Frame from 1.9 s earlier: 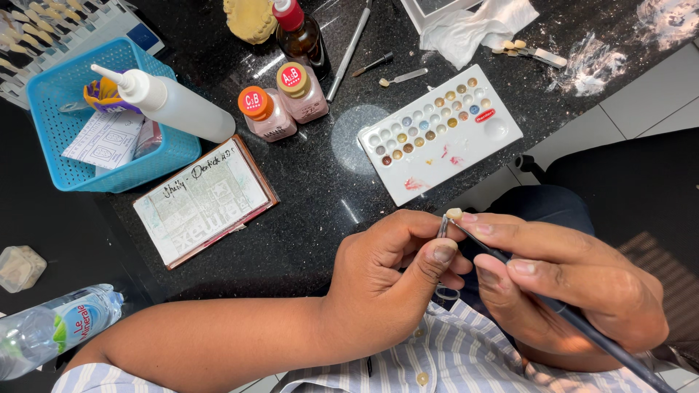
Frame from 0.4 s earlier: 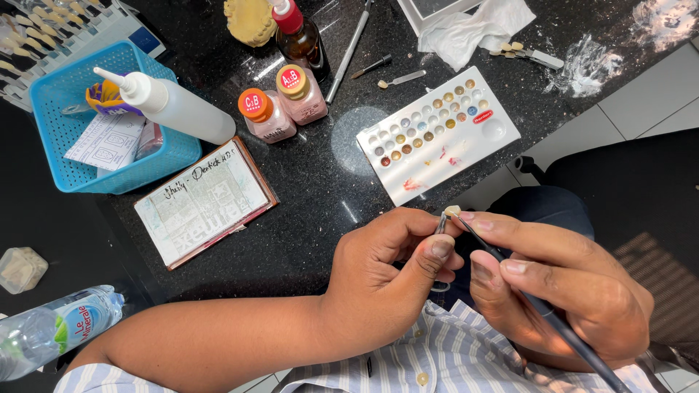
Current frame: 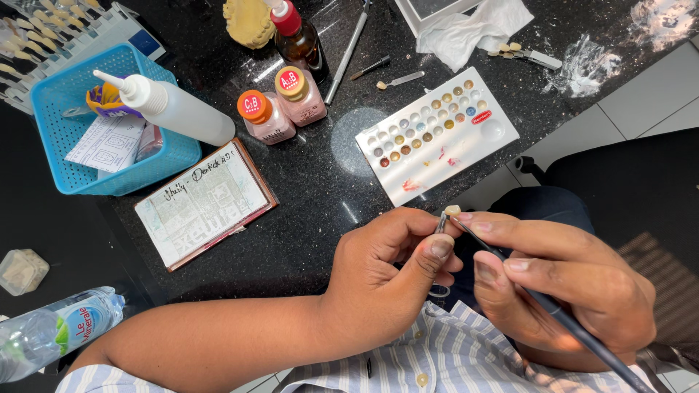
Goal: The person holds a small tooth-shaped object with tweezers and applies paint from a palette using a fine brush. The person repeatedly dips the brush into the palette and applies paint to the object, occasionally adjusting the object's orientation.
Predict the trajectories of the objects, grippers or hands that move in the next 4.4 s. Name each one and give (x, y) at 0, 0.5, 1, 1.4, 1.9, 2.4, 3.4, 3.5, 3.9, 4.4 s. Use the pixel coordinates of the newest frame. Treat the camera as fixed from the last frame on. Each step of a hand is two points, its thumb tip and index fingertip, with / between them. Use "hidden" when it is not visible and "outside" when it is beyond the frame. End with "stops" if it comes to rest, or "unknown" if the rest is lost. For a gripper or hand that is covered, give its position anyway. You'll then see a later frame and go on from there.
small ivory tooth crown: (452, 211) (451, 211) (454, 228) (453, 228) (450, 224) (449, 227) (456, 232) (457, 234) (461, 238) (463, 241)
metal ring-handled tweezers: (438, 251) (431, 258) (437, 269) (437, 273) (441, 279) (440, 281) (447, 286) (449, 288) (447, 295) (449, 296)
fine dark-handled brush: (555, 311) (594, 297) (576, 316) (569, 316) (555, 319) (566, 322) (580, 321) (596, 315) (591, 327) (606, 331)
left hand: (444, 241)/(456, 234) (431, 240)/(460, 248) (432, 249)/(465, 263) (431, 250)/(463, 264) (433, 248)/(460, 276) (434, 252)/(457, 282) (443, 254)/(469, 278) (443, 255)/(469, 281) (448, 261)/(462, 296) (454, 263)/(466, 294)
right hand: (473, 265)/(517, 251) (529, 279)/(544, 256) (510, 274)/(526, 252) (508, 289)/(525, 261) (531, 295)/(499, 248) (487, 274)/(525, 246) (512, 292)/(489, 245) (546, 307)/(555, 289) (527, 313)/(553, 278) (517, 324)/(526, 288)

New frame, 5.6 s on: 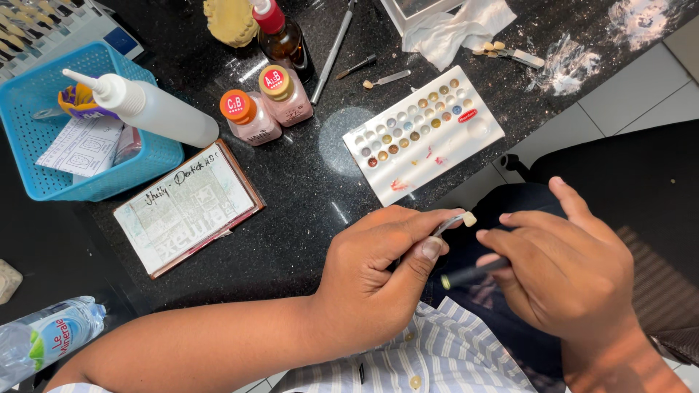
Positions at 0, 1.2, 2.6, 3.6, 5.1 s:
metal ring-handled tweezers: (435, 234) (435, 232) (390, 246) hidden outside
fine dark-handled brush: (486, 270) (489, 238) (664, 244) hidden hidden
black wheeled office chair: (642, 202) (642, 202) (642, 202) outside hidden
left hand: (436, 243)/(457, 216) (435, 246)/(453, 222) (374, 222)/(398, 200) (345, 174)/(366, 172) outside
right hand: (484, 253)/(490, 239) (478, 238)/(495, 232) (689, 233)/(642, 230) outside unknown

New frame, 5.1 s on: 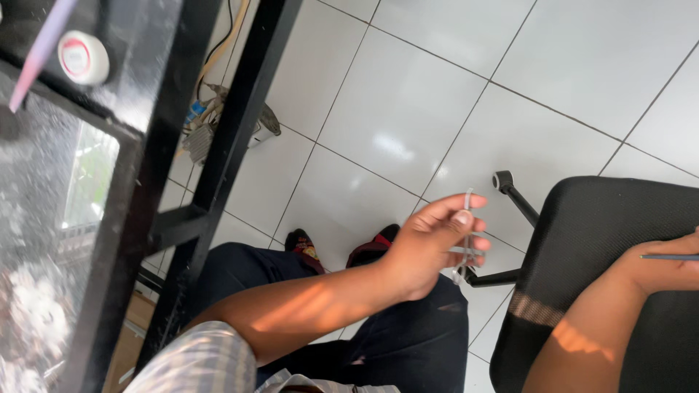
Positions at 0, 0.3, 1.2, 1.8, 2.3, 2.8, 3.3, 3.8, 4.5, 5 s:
metal ring-handled tweezers: (466, 236) (460, 184) outside outside outside outside (660, 11) (654, 56) outside outside
fine dark-handled brush: hidden (671, 229) outside outside outside hidden hidden hidden outside outside
black wheeled office chair: hidden (644, 303) outside stops
left hand: (468, 211)/(483, 198) (471, 152)/(493, 137) outside outside outside outside outside outside outside outside

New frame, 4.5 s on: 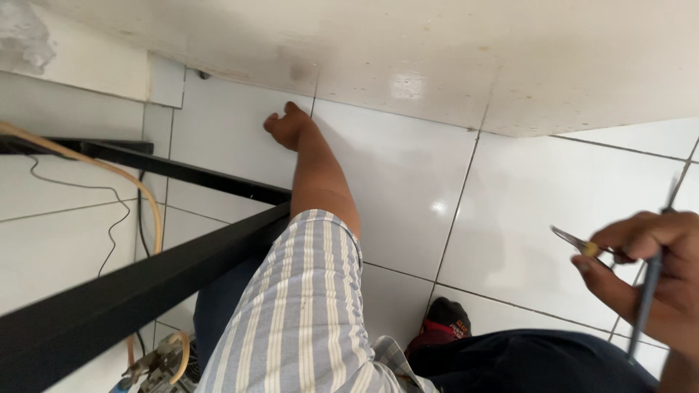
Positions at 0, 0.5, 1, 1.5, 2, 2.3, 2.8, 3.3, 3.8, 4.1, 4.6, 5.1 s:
metal ring-handled tweezers: (591, 249) (495, 319) hidden hidden hidden hidden outside outside outside outside outside outside
fine dark-handled brush: (652, 274) (624, 371) hidden hidden hidden hidden hidden outside outside outside outside outside
left hand: (281, 92)/(264, 108) (322, 155)/(291, 178) (366, 345)/(340, 352) outside unknown
right hand: (573, 248)/(618, 228) (473, 330)/(591, 330) unknown

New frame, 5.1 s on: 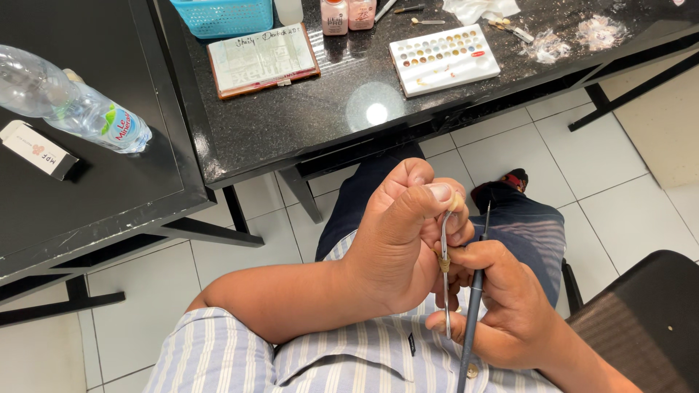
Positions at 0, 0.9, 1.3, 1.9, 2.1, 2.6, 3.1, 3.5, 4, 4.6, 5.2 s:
small ivory tooth crown: (455, 202) (456, 211) (469, 197) (464, 62) (459, 2) (438, 13) (431, 20) (429, 22) (434, 28) (435, 35) (439, 40)
metal ring-handled tweezers: (444, 266) (446, 271) (456, 253) (456, 106) (448, 42) (425, 50) (414, 55) (410, 57) (411, 63) (411, 71) (412, 75)
fine dark-handled brush: (474, 302) (474, 307) (478, 291) (460, 164) (449, 118) (571, 57) (532, 7) (526, 1) (533, 17) (533, 6) (537, 11)
left hand: (443, 193)/(421, 184) (443, 202)/(423, 192) (441, 199)/(467, 194) (465, 100)/(474, 108) (452, 43)/(456, 57) (423, 30)/(424, 62) (419, 30)/(426, 68) (416, 32)/(425, 73) (420, 37)/(433, 78) (418, 46)/(438, 75) (421, 49)/(430, 86)
right hand: (433, 326)/(450, 264) (438, 322)/(454, 273) (438, 295)/(462, 241) (439, 154)/(471, 121) (435, 111)/(458, 68) (565, 39)/(529, 38) outside (479, 2)/outside (483, 22)/outside (482, 12)/outside (485, 18)/outside

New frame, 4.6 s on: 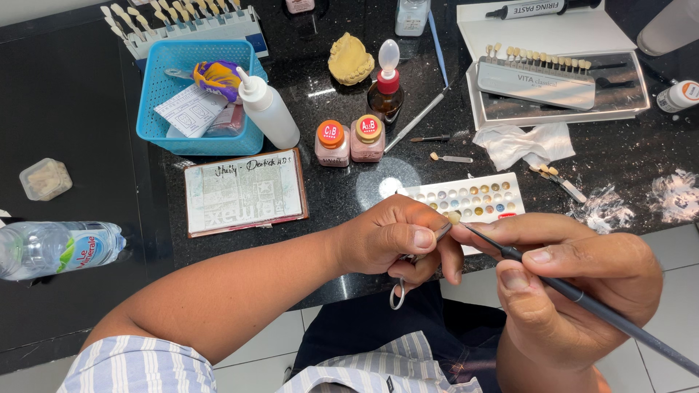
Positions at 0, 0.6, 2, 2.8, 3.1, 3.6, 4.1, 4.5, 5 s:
small ivory tooth crown: (453, 217) (457, 223) (463, 227) (471, 235) (481, 238) (511, 239) (474, 172) (478, 170) (463, 192)
metal ring-handled tweezers: (416, 258) (417, 261) (418, 263) (423, 265) (430, 268) (462, 292) (442, 231) (446, 226) (435, 248)
fine dark-handled brush: (584, 299) (589, 309) (598, 313) (609, 320) (620, 325) (652, 331) (601, 266) (624, 282) (639, 281)
left hand: (427, 236)/(451, 261) (431, 240)/(439, 271) (437, 245)/(453, 276) (445, 247)/(466, 266) (453, 252)/(462, 280) (477, 269)/(496, 305) (451, 206)/(468, 238) (451, 204)/(471, 237) (441, 218)/(461, 258)
right hand: (511, 258)/(550, 238) (514, 268)/(550, 255) (522, 269)/(560, 255) (534, 275)/(569, 260) (546, 281)/(574, 274) (588, 287)/(616, 267) (543, 220)/(570, 214) (545, 224)/(570, 224) (536, 232)/(566, 220)

